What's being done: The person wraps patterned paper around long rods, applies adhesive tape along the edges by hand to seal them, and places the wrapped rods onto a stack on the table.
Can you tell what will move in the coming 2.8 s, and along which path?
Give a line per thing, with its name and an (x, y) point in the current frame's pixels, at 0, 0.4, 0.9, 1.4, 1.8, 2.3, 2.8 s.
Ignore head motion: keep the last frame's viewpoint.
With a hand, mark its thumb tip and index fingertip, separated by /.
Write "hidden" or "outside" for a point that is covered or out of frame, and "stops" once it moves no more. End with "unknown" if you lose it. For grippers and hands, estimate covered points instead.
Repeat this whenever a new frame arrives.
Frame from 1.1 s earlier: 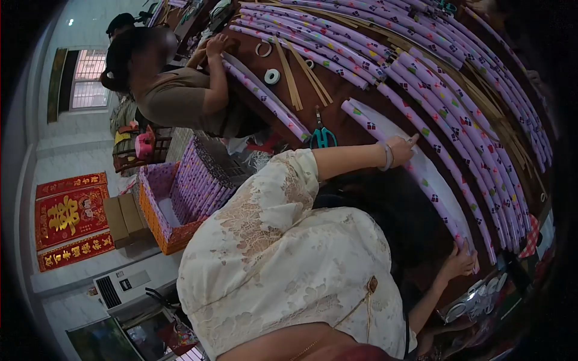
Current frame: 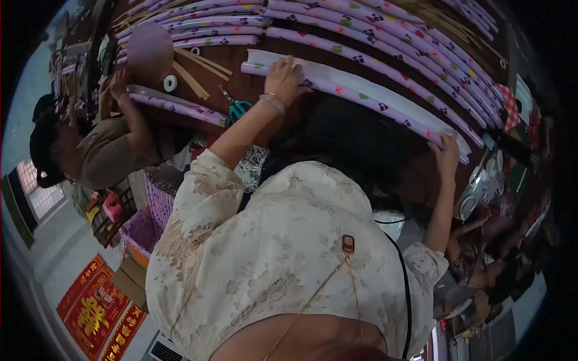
left hand: (308, 85)/(298, 68) (296, 80)/(286, 63) (293, 81)/(284, 67) stops
right hand: (432, 143)/(441, 134) (432, 142)/(441, 133) (435, 144)/(444, 135) (442, 146)/(449, 138) (371, 90)/(371, 85) (371, 87)/(375, 84) (415, 103)/(416, 101)

